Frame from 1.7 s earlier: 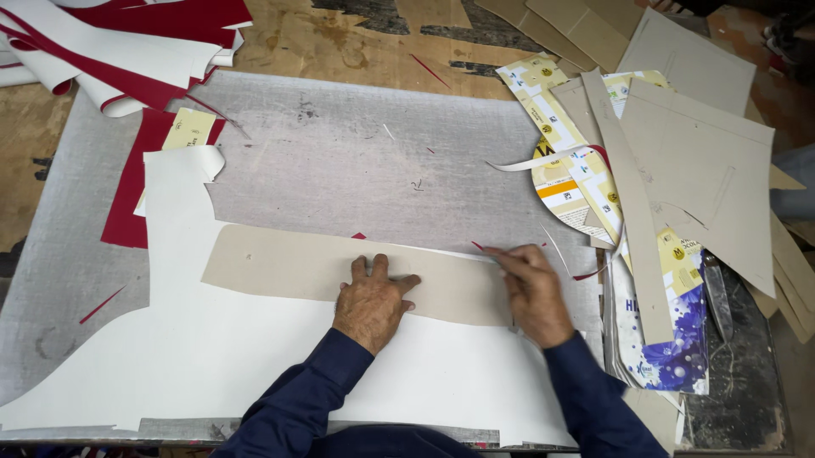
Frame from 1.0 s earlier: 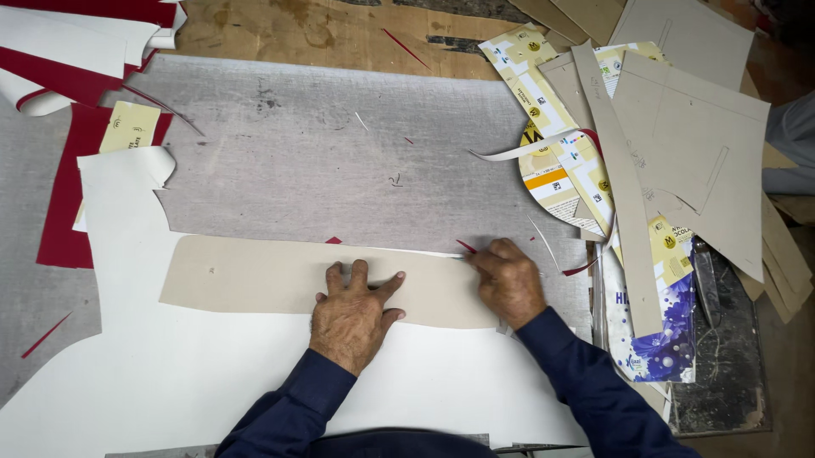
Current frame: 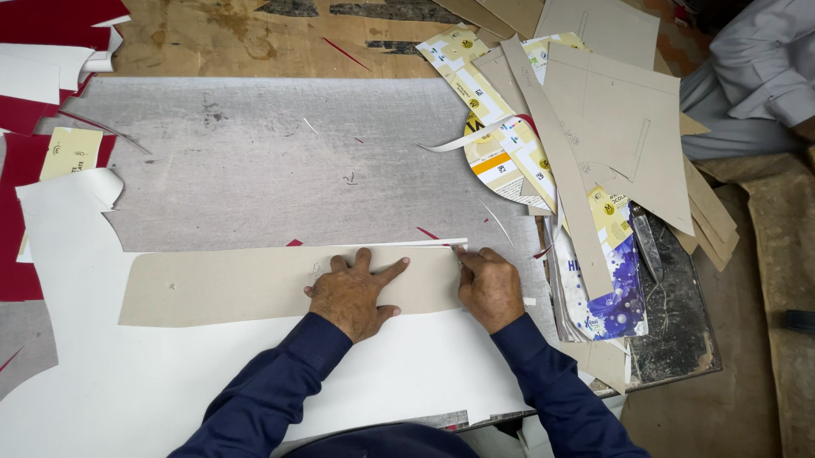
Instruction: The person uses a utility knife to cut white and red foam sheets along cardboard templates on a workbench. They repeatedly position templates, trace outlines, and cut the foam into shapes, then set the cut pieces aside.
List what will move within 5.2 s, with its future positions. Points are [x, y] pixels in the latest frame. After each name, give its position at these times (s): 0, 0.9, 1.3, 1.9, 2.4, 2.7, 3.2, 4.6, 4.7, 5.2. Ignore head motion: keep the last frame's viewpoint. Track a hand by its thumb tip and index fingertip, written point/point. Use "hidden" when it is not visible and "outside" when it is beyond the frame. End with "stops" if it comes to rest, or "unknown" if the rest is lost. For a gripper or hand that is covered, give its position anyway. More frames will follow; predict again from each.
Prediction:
teal-handled utility knife: [460, 258] [476, 314] [447, 311] [447, 314] [446, 314] [452, 312] [218, 262] [38, 153] [33, 155] [70, 155]
long beige cardboard template with printed back: [293, 282] [296, 280] [303, 276] [304, 277] [300, 277] [307, 275] [284, 276] [265, 273] [267, 273] [257, 276]
small yellow printed card template: [71, 151] [71, 151] [71, 151] [71, 151] [71, 151] [71, 151] [71, 151] [71, 169] [66, 167] [88, 171]
small red rectangular foam piece: [15, 210] [15, 210] [15, 210] [15, 210] [15, 210] [15, 210] [15, 210] [56, 231] [49, 232] [69, 231]
left hand: [395, 315]/[404, 264] [399, 313]/[404, 261] [319, 312]/[311, 273] [217, 320]/[203, 297] [221, 319]/[204, 295] [217, 317]/[200, 290] [227, 317]/[211, 290] [236, 321]/[223, 294] [237, 321]/[224, 294] [227, 320]/[215, 293]
right hand: [465, 267]/[460, 250] [471, 326]/[468, 307] [427, 310]/[443, 290] [434, 309]/[438, 289] [437, 309]/[439, 287] [439, 310]/[445, 287] [252, 261]/[217, 260] [101, 174]/[36, 159] [96, 176]/[27, 158] [106, 176]/[73, 156]

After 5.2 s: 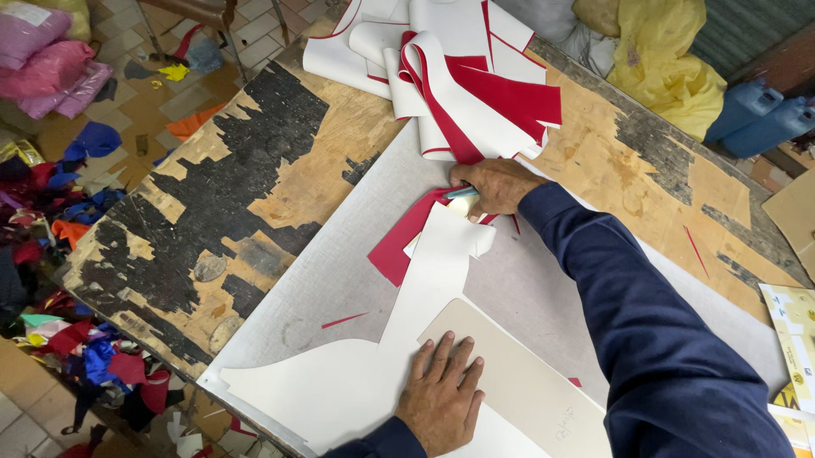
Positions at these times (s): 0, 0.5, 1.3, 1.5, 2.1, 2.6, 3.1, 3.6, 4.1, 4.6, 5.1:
teal-handled utility knife: [461, 192] [619, 191] [487, 272] [511, 266] [501, 329] [455, 391] [452, 386] outside outside outside [630, 446]
long beige cardboard template with printed back: [528, 385] [548, 405] [549, 415] [548, 411] [556, 418] [552, 410] [562, 422] [534, 408] [523, 399] [542, 400] [550, 402]
small yellow printed card template: [458, 207] [576, 219] stops
small red rectangular foam piece: [410, 233] [548, 180] [553, 185] stops
left hand: [479, 398]/[477, 362] [483, 402]/[479, 365] [484, 405]/[476, 368] [484, 406]/[478, 368] [483, 402]/[475, 367] [464, 332]/[492, 353] [529, 382]/[519, 360] [504, 364]/[507, 364] [469, 343]/[509, 362] [430, 370]/[443, 338] [444, 368]/[449, 341]
right hand: [472, 222]/[458, 191] [594, 224]/[616, 186] [488, 297]/[462, 289] [516, 284]/[500, 272] [512, 341]/[508, 329] [465, 407]/[456, 385] [437, 378]/[428, 354] outside/[526, 438] outside outside [620, 454]/[631, 434]

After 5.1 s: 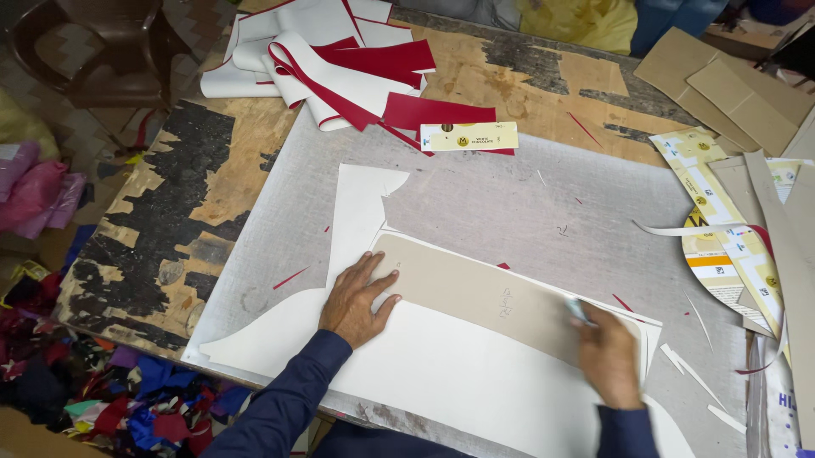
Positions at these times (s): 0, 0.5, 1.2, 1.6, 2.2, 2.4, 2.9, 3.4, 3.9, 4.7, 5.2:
teal-handled utility knife: [577, 310] [526, 284] [589, 282] [604, 260] outside outside outside outside [550, 351] outside outside
long beige cardboard template with printed back: [499, 299] [502, 305] [583, 258] [569, 266] [575, 270] stops
large white foam sheet: [420, 363] [420, 363] [430, 366] [429, 363] [517, 380] stops
long red foam strip with white back: hidden hidden [575, 241] [519, 221] [421, 361] [432, 388] [430, 377] [448, 300] [357, 279] [392, 284] [470, 355]
left hand: [396, 298]/[395, 276] [400, 302]/[386, 256] [402, 304]/[384, 263] [399, 304]/[383, 267] [373, 335]/[352, 296] [368, 318]/[343, 287] [349, 279]/[352, 271] [373, 292]/[376, 273] [278, 262]/[269, 241] [481, 363]/[486, 353] [432, 343]/[437, 308]
right hand: [571, 320]/[575, 301] [504, 315]/[519, 277] [593, 289]/[591, 255] [587, 272]/[578, 249] outside/[528, 448] outside outside outside [519, 356]/[526, 335] outside [614, 439]/[624, 433]

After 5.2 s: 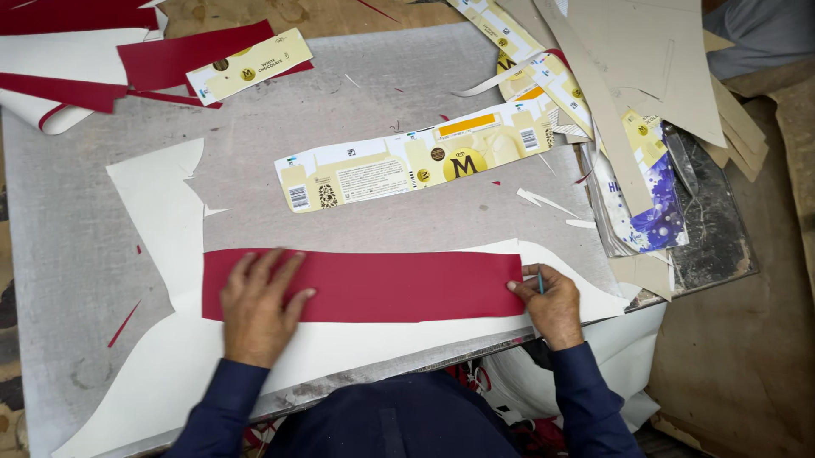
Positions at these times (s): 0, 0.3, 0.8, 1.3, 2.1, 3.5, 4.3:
teal-handled utility knife: [540, 282] [531, 271] [550, 272] [543, 264] [544, 258] [226, 296] [217, 249]
long red foam strip with white back: [363, 286] [381, 282] [367, 303] [373, 303] [379, 294] [359, 303] [329, 304]
left hand: [319, 297]/[306, 263] [266, 286]/[240, 247] [233, 301]/[228, 293] [226, 303]/[225, 297] [211, 294]/[216, 284] [310, 338]/[291, 320] [302, 341]/[285, 323]
right hand: [508, 285]/[515, 275] [512, 273]/[520, 269] [517, 278]/[523, 272] [520, 267]/[527, 268] [518, 263]/[528, 263] [242, 311]/[215, 331] [237, 251]/[214, 256]

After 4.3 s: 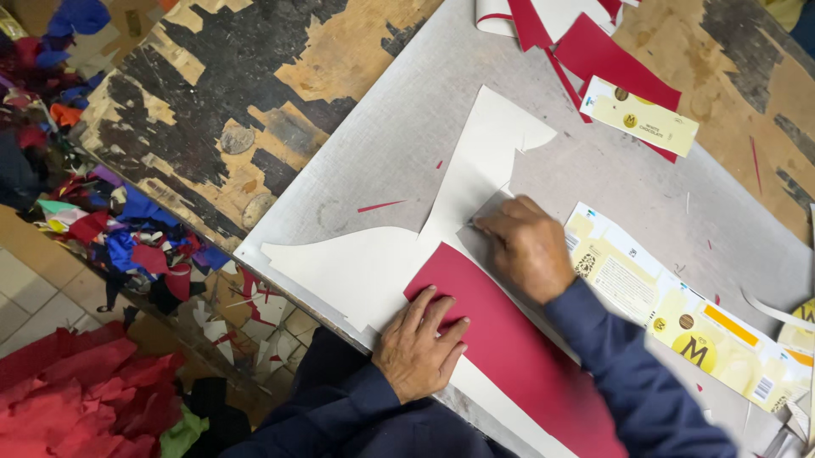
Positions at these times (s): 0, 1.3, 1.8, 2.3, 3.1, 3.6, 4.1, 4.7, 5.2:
teal-handled utility knife: [486, 224] [568, 361] [614, 412] [649, 455] outside outside outside [439, 338] [435, 341]
long red foam strip with white back: [516, 350] [528, 371] [519, 367] [509, 365] [502, 352] [504, 356] [556, 397] [539, 381] [536, 379]
left hand: [463, 348]/[463, 320] [498, 340]/[495, 296] [521, 373]/[522, 327] [548, 431]/[566, 378] outside/[632, 451] outside/[638, 448] [571, 404]/[601, 391] [410, 284]/[460, 287] [409, 283]/[461, 293]
right hand: [496, 240]/[480, 228] [555, 354]/[546, 336] [599, 400]/[589, 380] outside/[646, 447] outside outside outside [431, 346]/[431, 323] [428, 346]/[427, 317]

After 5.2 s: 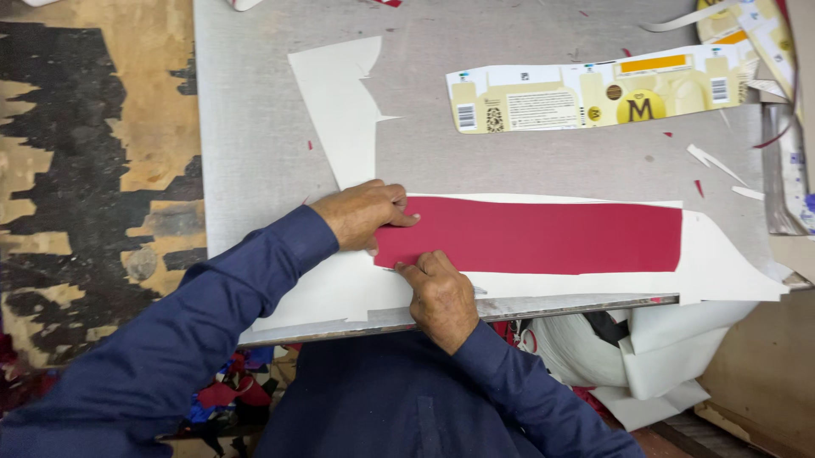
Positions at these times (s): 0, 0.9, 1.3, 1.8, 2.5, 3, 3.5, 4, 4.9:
teal-handled utility knife: [427, 276] [611, 278] [649, 275] [712, 260] [709, 271] [676, 272] [668, 285] [702, 272] [648, 212]
large white foam sheet: [344, 286] [344, 286] [344, 286] [344, 286] [344, 286] [344, 286] [344, 286] [344, 286] [450, 236]
long red foam strip with white back: [528, 237] [514, 236] [508, 240] [516, 238] [483, 245] [476, 239] [469, 243] [492, 240] [542, 231]
left hand: [373, 251]/[419, 223] [490, 295]/[515, 260] [567, 297]/[583, 261] [598, 276]/[592, 235] [629, 245]/[641, 216] [649, 252]/[661, 221] [643, 250]/[648, 223] [669, 249]/[656, 232] [491, 262]/[455, 197]
right hand: [425, 284]/[405, 265] [618, 283]/[595, 269] [643, 282]/[621, 269] [711, 268]/[704, 250] [696, 276]/[707, 252] [675, 289]/[690, 260] [667, 284]/[677, 261] [688, 285]/[700, 254] [614, 231]/[638, 218]

